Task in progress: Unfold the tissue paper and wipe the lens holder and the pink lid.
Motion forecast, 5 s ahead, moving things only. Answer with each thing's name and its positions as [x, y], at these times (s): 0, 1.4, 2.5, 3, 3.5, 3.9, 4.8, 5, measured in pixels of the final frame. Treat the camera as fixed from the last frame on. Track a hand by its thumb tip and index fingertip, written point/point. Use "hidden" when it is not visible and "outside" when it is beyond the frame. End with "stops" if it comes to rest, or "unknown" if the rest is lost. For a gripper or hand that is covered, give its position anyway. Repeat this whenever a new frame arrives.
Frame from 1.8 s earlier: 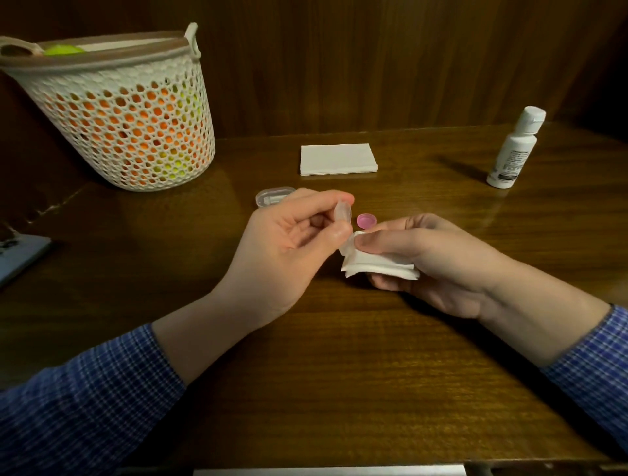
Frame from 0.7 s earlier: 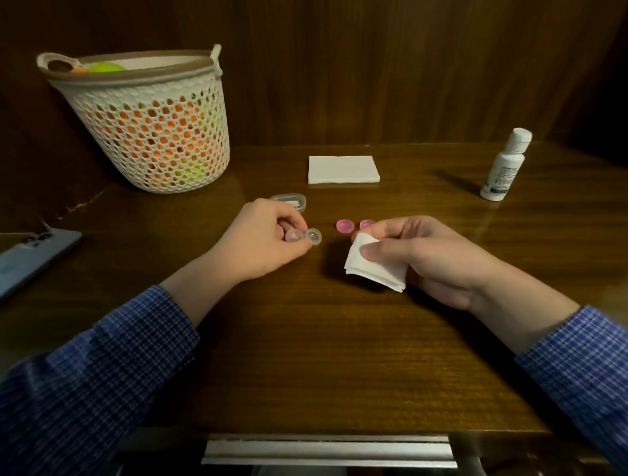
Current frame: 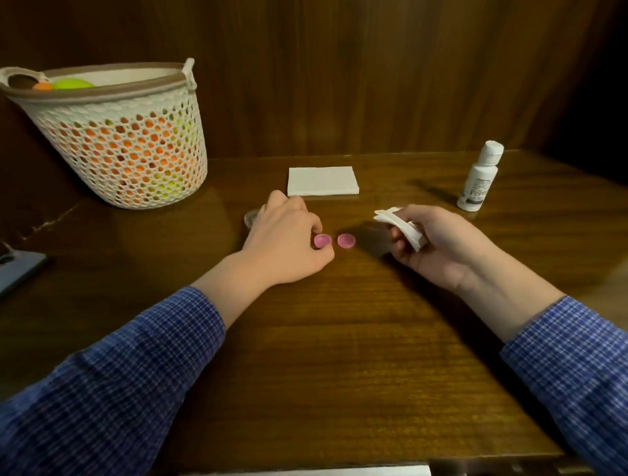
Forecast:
folded white tissue: [400, 227] [369, 253] [372, 268] [375, 249] [372, 263] [371, 253] [377, 248] [373, 262]
round pink lid: [322, 240] [336, 245] [349, 253] [352, 247] [344, 267] [352, 236] [351, 243] [345, 266]
left hand: [334, 236]/[324, 226] [340, 256]/[349, 231] [350, 263]/[358, 229] [346, 246]/[360, 233] [343, 260]/[354, 269] [343, 235]/[355, 230] [344, 231]/[359, 245] [342, 256]/[354, 262]
right hand: [388, 222]/[384, 217] [353, 236]/[347, 245] [349, 254]/[348, 262] [353, 249]/[351, 245] [339, 265]/[353, 255] [347, 243]/[349, 238] [350, 244]/[355, 239] [344, 263]/[350, 254]

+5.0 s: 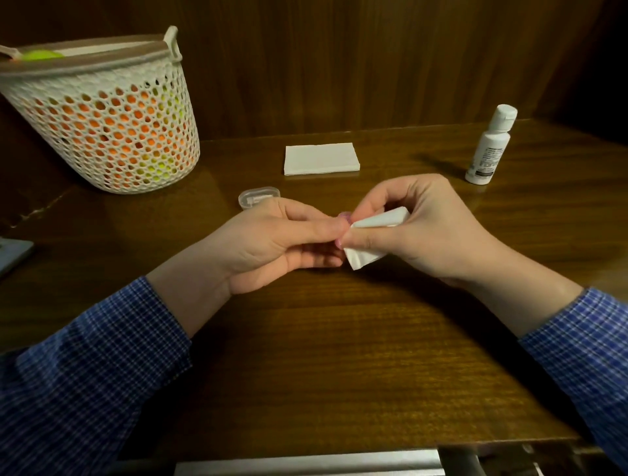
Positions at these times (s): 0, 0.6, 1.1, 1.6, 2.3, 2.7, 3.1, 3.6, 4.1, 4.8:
folded white tissue: [374, 237] [377, 234] [379, 233] [372, 237] [386, 211] [374, 232] [378, 224] [380, 222] [382, 218] [380, 226]
round pink lid: [341, 238] [341, 242] [354, 208] [338, 237] [328, 203] [345, 226] [342, 231] [350, 215] [284, 176] [261, 206]
left hand: [340, 231]/[354, 238] [344, 234]/[351, 240] [348, 225]/[354, 205] [345, 225]/[354, 238] [328, 196]/[342, 197] [347, 229]/[350, 220] [344, 223]/[355, 224] [346, 229]/[361, 203] [281, 172]/[293, 159] [269, 213]/[269, 186]
right hand: [341, 238]/[349, 229] [344, 241]/[352, 227] [355, 213]/[342, 213] [344, 240]/[348, 227] [362, 200]/[370, 201] [346, 224]/[349, 227] [344, 220]/[343, 209] [346, 210]/[354, 218] [352, 202]/[360, 211] [355, 215]/[360, 219]

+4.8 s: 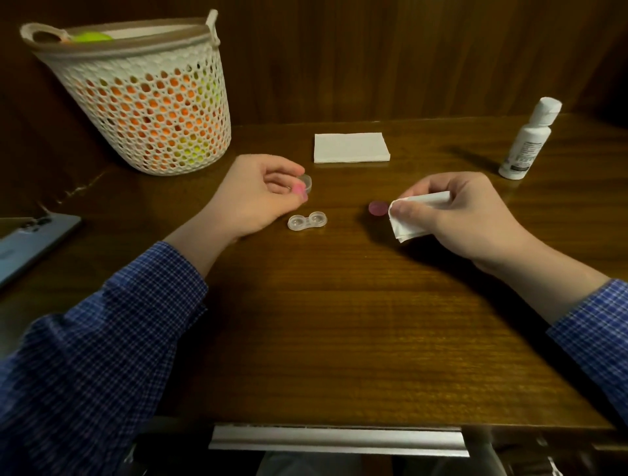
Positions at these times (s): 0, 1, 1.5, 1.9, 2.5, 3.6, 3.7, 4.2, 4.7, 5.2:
folded white tissue: [416, 216] [428, 204] [434, 199] [443, 196] [429, 203] [437, 197] [439, 196] [433, 197] [443, 189] [435, 196]
round pink lid: [379, 208] [379, 208] [394, 209] [396, 203] [405, 199] [406, 195] [406, 195] [406, 197] [417, 190] [409, 208]
left hand: [303, 199]/[304, 172] [389, 207]/[386, 164] [402, 215]/[390, 188] [405, 208]/[404, 200] [401, 221]/[405, 186] [395, 210]/[416, 188] [395, 210]/[414, 183] [399, 211]/[402, 177] [406, 206]/[409, 171] [403, 197]/[413, 216]
right hand: [391, 204]/[396, 209] [400, 191]/[405, 195] [405, 186]/[411, 191] [415, 185]/[421, 187] [400, 197]/[401, 202] [402, 189]/[407, 188] [402, 187]/[407, 188] [397, 188]/[408, 193] [406, 182]/[412, 182] [401, 197]/[408, 173]

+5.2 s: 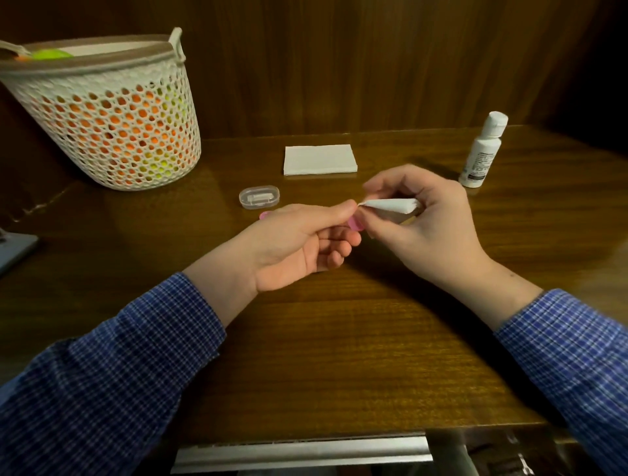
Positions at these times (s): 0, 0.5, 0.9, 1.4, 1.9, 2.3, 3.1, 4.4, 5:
round pink lid: [355, 221] [358, 201] [358, 214] [355, 204] [356, 210] [359, 217] [357, 214] [359, 203] [352, 213]
left hand: [358, 208]/[368, 227] [356, 210]/[363, 194] [357, 196]/[371, 217] [355, 211]/[357, 198] [355, 190]/[366, 205] [354, 209]/[370, 206] [351, 209]/[365, 200] [354, 218]/[367, 199] [351, 207]/[369, 200]
right hand: [357, 209]/[363, 186] [358, 194]/[374, 182] [360, 200]/[375, 172] [356, 195]/[371, 187] [358, 195]/[359, 204] [358, 198]/[361, 203] [357, 198]/[362, 202] [356, 206]/[344, 211] [351, 206]/[354, 202]

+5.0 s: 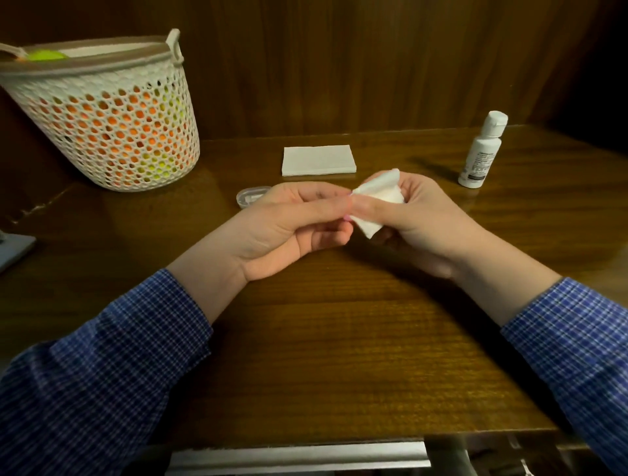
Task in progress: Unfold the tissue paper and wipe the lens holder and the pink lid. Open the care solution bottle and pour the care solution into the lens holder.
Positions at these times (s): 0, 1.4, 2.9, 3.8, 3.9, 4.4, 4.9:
folded white tissue: [376, 201] [380, 197] [297, 160] stops
round pink lid: [348, 214] hidden [325, 211] stops
white care solution bottle: [482, 153] [482, 153] [486, 148] [285, 239] [282, 240] [303, 257] [306, 265]
left hand: [347, 207]/[365, 200] [362, 192]/[359, 204] [405, 141]/[404, 145] [274, 167]/[301, 186] [272, 172]/[306, 184] [287, 193]/[320, 197] [288, 202]/[316, 215]
right hand: [347, 206]/[350, 203] [365, 188]/[355, 197] [466, 156]/[512, 135] [273, 206]/[266, 224] [276, 208]/[269, 228] [289, 200]/[282, 244] [287, 201]/[286, 251]

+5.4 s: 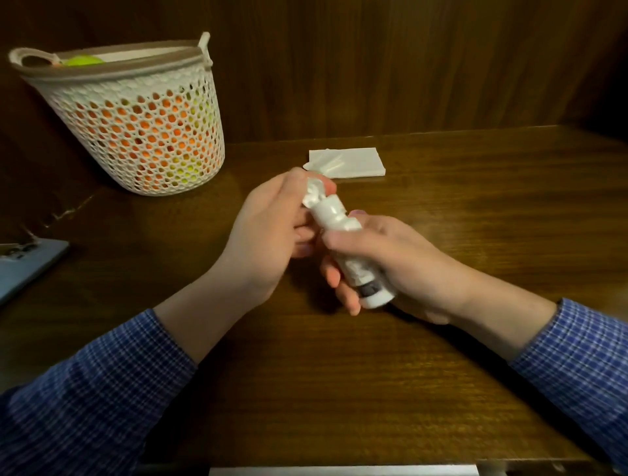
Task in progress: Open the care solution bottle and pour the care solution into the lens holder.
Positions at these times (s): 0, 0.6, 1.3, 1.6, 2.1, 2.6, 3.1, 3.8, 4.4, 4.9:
clear two-well lens holder: hidden hidden [312, 245] [310, 247] [347, 272] [364, 276] stops
white care solution bottle: [353, 255] [335, 226] [381, 190] [392, 197] [415, 184] [422, 200] [412, 218] [409, 219] stops
left hand: [294, 165]/[335, 190] [286, 169]/[322, 178] [326, 236]/[308, 197] [321, 249]/[313, 209] [352, 278]/[356, 230] [373, 283]/[369, 233] [370, 285]/[356, 214] [368, 284]/[357, 226] stops
right hand: [321, 233]/[325, 267] [320, 251]/[326, 262] [355, 212]/[349, 213] [401, 180]/[354, 213] [427, 170]/[396, 186] [423, 177]/[398, 194] [396, 194]/[392, 212] [392, 200]/[390, 216] [387, 201]/[381, 216] [387, 200]/[381, 217]

